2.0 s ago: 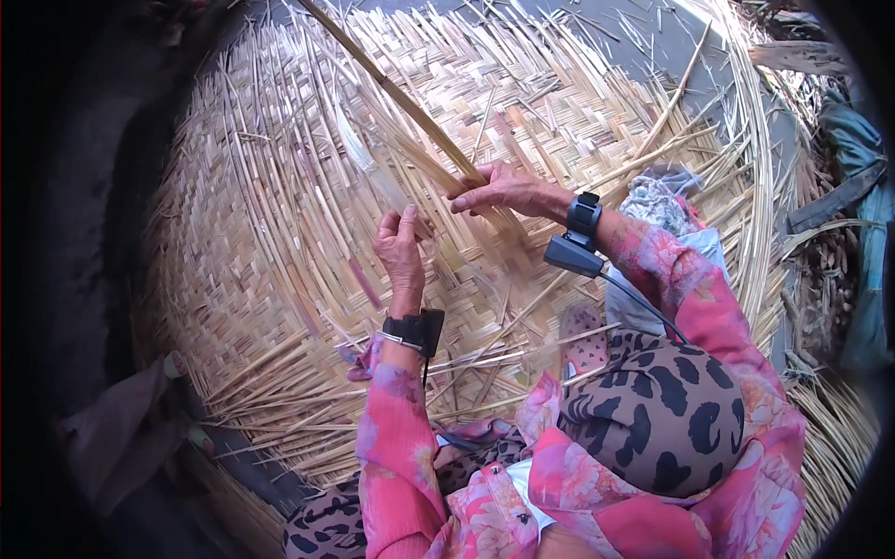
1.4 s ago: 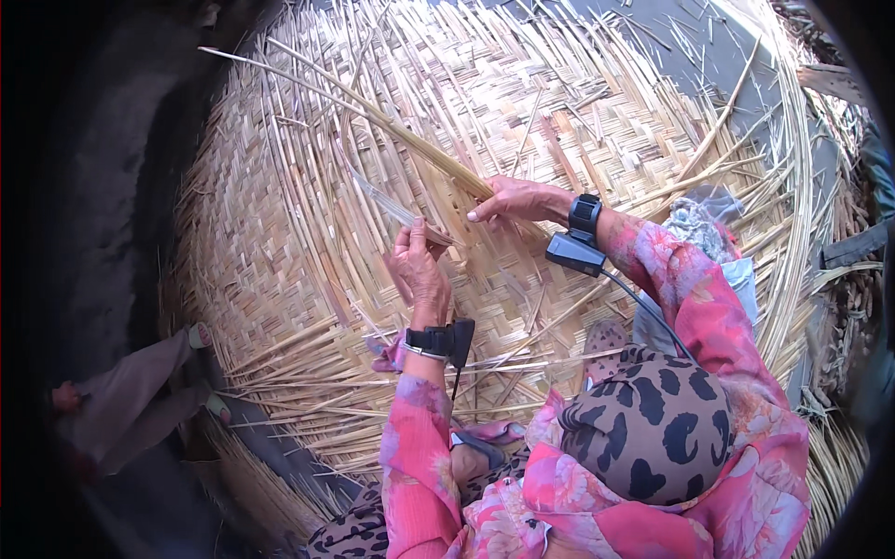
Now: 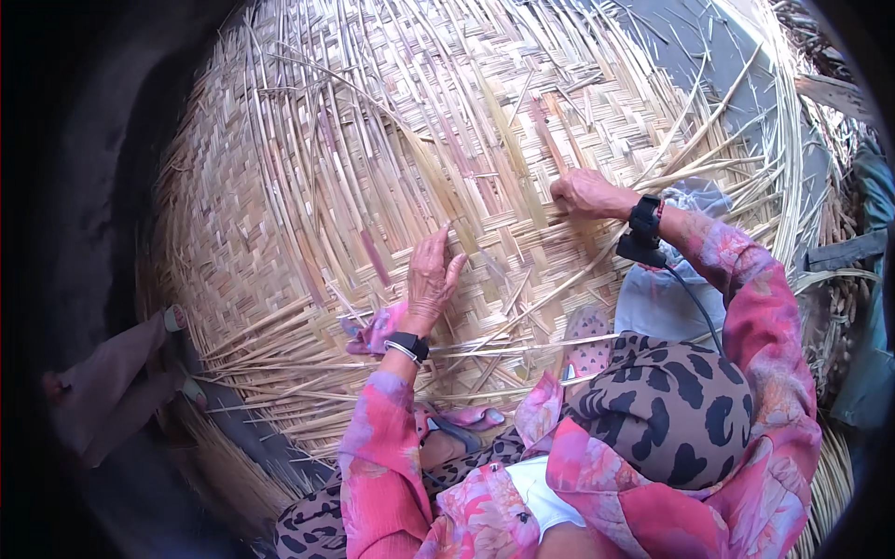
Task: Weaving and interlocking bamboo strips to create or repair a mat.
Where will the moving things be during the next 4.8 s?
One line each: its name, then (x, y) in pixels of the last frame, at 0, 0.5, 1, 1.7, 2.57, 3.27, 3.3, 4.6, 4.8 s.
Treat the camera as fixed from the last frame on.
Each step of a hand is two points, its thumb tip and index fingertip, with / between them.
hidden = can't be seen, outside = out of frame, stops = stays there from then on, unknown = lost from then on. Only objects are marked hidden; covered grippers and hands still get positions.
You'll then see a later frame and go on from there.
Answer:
pink patterned work glove: (373, 330) (373, 330) (373, 330) (373, 330) (373, 330) (375, 314) (380, 317) (392, 309) (394, 314)
long tan bamboo strip: (510, 147) (510, 147) (510, 147) (427, 75) (413, 156) (445, 177) stops
left hand: (459, 253)/(444, 228) (484, 272)/(493, 229) (345, 271)/(334, 257) (291, 342)/(286, 326) (258, 416)/(261, 411) (369, 332)/(363, 323) (371, 333)/(365, 324) (357, 319)/(353, 314) (372, 311)/(372, 299)
right hand: (561, 200)/(562, 198) (560, 208)/(568, 201) (495, 221)/(493, 207) (437, 148)/(441, 157) (432, 182)/(436, 186) (408, 297)/(401, 268) (406, 300)/(398, 272) (425, 285)/(421, 281) (427, 296)/(422, 293)

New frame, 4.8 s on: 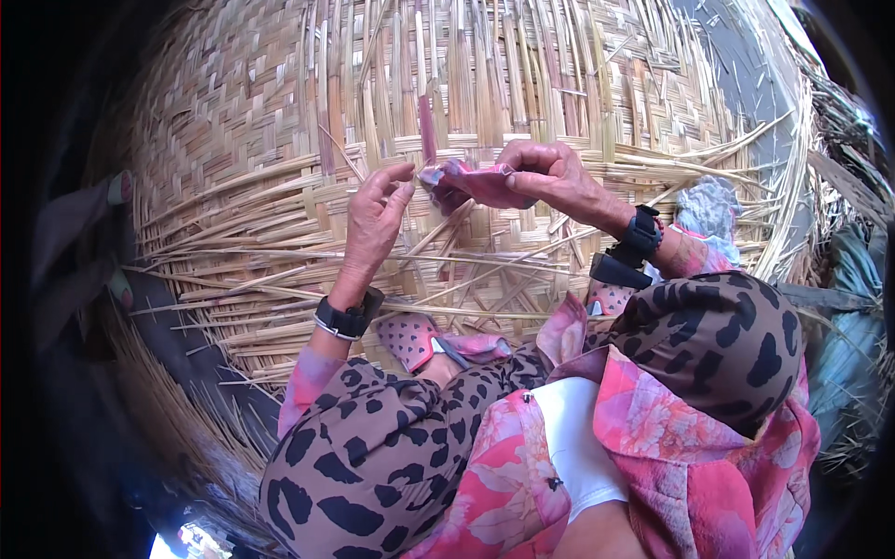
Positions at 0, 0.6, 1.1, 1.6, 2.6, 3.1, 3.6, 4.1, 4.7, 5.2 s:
pink patterned work glove: (473, 183) (465, 169) (481, 168) (434, 181) (422, 181) (432, 211) (426, 183) (442, 179) (448, 173) (426, 161)
left hand: (409, 186)/(411, 173) (372, 169)/(372, 163) (390, 195)/(394, 193) (436, 167)/(436, 174) (432, 200)/(434, 193) (438, 241)/(448, 230) (441, 209)/(461, 172) (462, 187)/(474, 164) (447, 190)/(462, 182) (416, 164)/(435, 142)
right hand: (510, 177)/(497, 175) (518, 154)/(512, 155) (508, 153)/(500, 151) (450, 189)/(441, 185) (432, 193)/(432, 192) (437, 210)/(437, 200) (443, 205)/(451, 191) (446, 191)/(438, 190) (446, 204)/(468, 208) (431, 217)/(450, 217)

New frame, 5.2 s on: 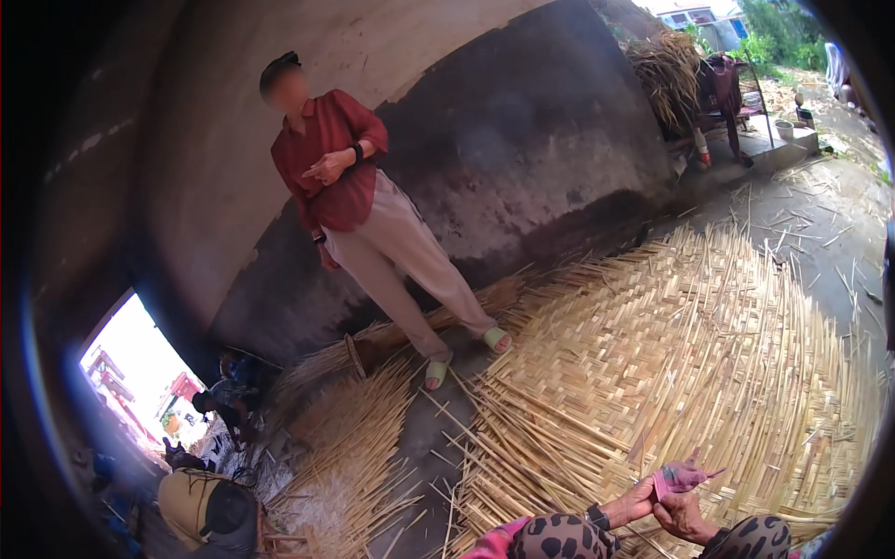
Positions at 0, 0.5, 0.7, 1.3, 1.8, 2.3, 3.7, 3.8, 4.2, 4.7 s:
pink patterned work glove: (678, 481) (682, 502) (663, 511) (669, 510) (672, 487) (682, 494) (688, 490) (690, 485) (690, 479) (698, 452)
left hand: (674, 478)/(689, 472) (681, 506)/(690, 504) (682, 515)/(690, 513) (674, 519)/(681, 520) (656, 509)/(668, 505) (682, 487)/(695, 487) (698, 494)/(715, 490) (699, 494)/(715, 484) (705, 483)/(715, 467) (692, 456)/(711, 441)
right hand: (660, 511)/(668, 515) (689, 485)/(692, 480) (672, 499)/(672, 497) (679, 499)/(683, 494) (653, 508)/(664, 505) (644, 521)/(646, 517) (670, 516)/(674, 512) (673, 510)/(677, 508) (680, 511)/(679, 502) (685, 490)/(689, 489)

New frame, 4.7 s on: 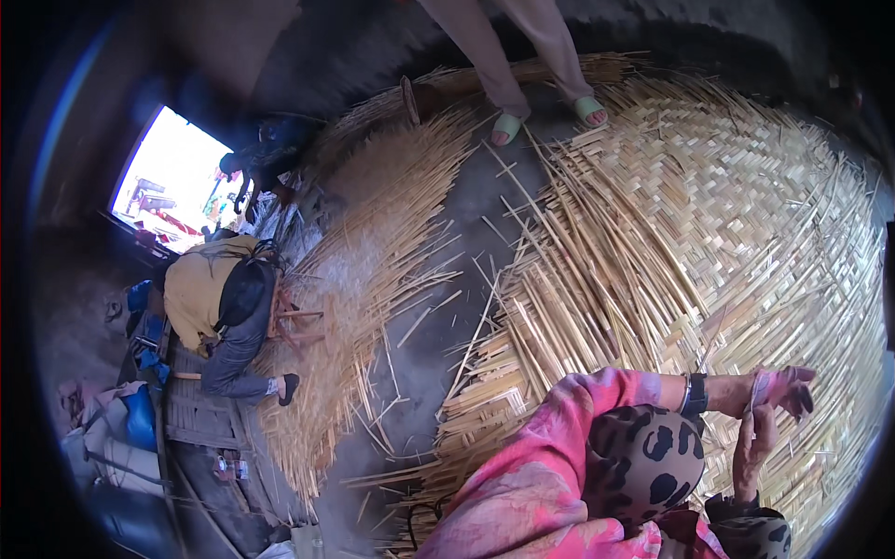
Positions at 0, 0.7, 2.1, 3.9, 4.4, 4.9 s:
pink patterned work glove: (780, 389) (760, 366) (731, 369) (718, 384) (710, 384) (730, 399)
left hand: (781, 394)/(797, 390) (765, 380)/(787, 368) (755, 346)/(778, 353) (734, 394)/(744, 374) (713, 411)/(734, 396) (735, 403)/(746, 389)
right hand: (744, 417)/(748, 420) (725, 414)/(726, 417) (766, 389)/(759, 380) (723, 403)/(735, 394) (701, 412)/(706, 410) (695, 414)/(695, 412)

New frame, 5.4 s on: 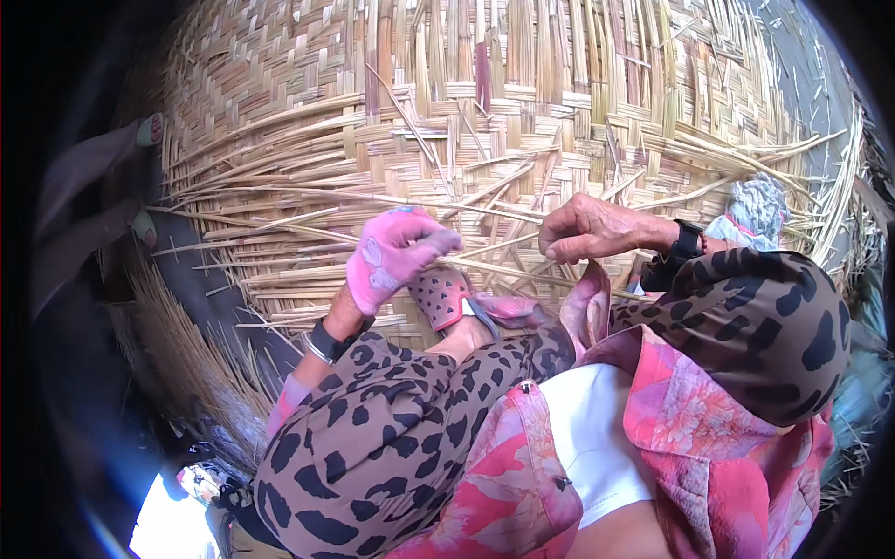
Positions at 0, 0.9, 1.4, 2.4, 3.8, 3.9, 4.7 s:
pink patterned work glove: (394, 254) (459, 260) (229, 214) (201, 288) (179, 250) (190, 244) (272, 208)
pink patterned work glove: (508, 307) (397, 273) (278, 235) (224, 229) (201, 209) (209, 199) (304, 204)
left hand: (448, 250)/(447, 235) (468, 243)/(477, 236) (221, 189)/(223, 171) (191, 211)/(226, 164) (151, 204)/(164, 178) (156, 208)/(175, 192) (281, 170)/(298, 172)
right hand: (541, 257)/(545, 255) (398, 102)/(425, 101) (249, 174)/(285, 137) (258, 185)/(248, 118) (332, 136)/(358, 124) (314, 132)/(327, 110) (299, 185)/(309, 164)

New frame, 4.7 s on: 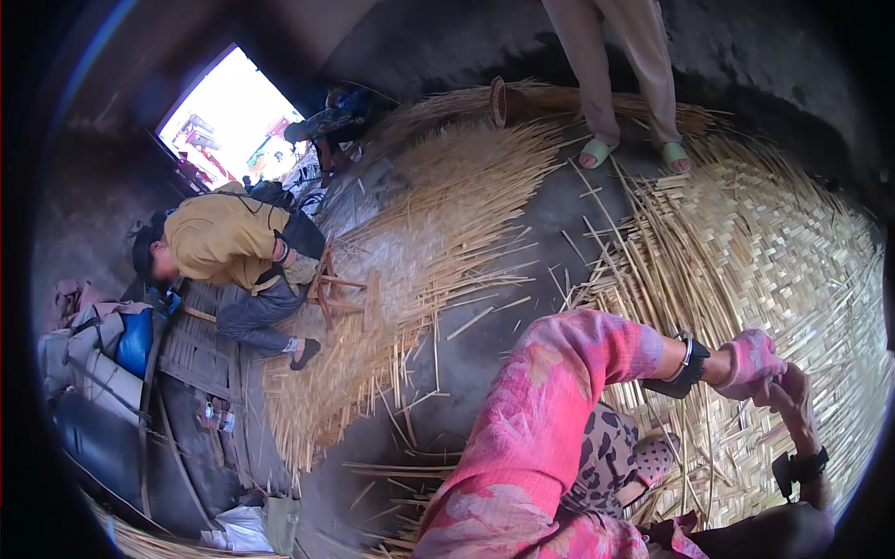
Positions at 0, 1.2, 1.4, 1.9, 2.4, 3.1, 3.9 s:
pink patterned work glove: (750, 362) (728, 346) (731, 369) (724, 380) (749, 368) (755, 387) (737, 350)
pink patterned work glove: (771, 391) (742, 389) (742, 396) (753, 378) (763, 357) (771, 337) (761, 374)
left hand: (776, 371)/(768, 377) (762, 358)/(751, 368) (758, 382)/(748, 378) (750, 388)/(745, 396) (763, 381)/(759, 380) (781, 392)/(769, 393) (770, 371)/(756, 355)
right hand: (771, 383)/(770, 381) (760, 378)/(757, 371) (735, 403)/(745, 399) (751, 386)/(737, 373) (765, 361)/(752, 348) (786, 344)/(775, 327) (747, 368)/(745, 366)

